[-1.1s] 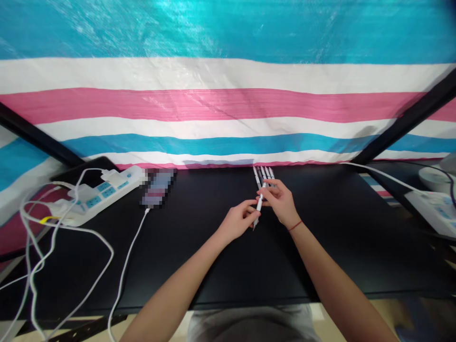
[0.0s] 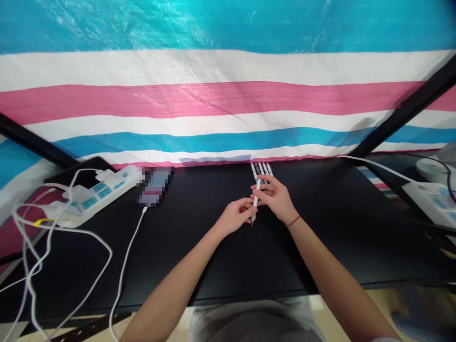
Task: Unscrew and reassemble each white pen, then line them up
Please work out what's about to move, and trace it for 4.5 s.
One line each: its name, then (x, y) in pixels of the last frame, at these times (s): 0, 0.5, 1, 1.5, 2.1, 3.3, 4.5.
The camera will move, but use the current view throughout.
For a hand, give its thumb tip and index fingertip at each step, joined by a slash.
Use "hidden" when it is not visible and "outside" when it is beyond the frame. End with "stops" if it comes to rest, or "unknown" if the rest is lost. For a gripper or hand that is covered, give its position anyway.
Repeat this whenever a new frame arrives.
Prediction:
white pen: (255, 201) (255, 202) (256, 200) (256, 200) (236, 182) (277, 177) (276, 179)
left hand: (259, 208)/(259, 206) (259, 209)/(259, 205) (259, 208)/(258, 205) (259, 208)/(259, 204) (244, 194)/(240, 189) (237, 196)/(235, 204) (240, 201)/(236, 209)
right hand: (255, 191)/(257, 178) (256, 191)/(257, 177) (256, 191)/(259, 177) (257, 190)/(260, 176) (247, 201)/(245, 192) (281, 184)/(281, 187) (245, 202)/(248, 206)

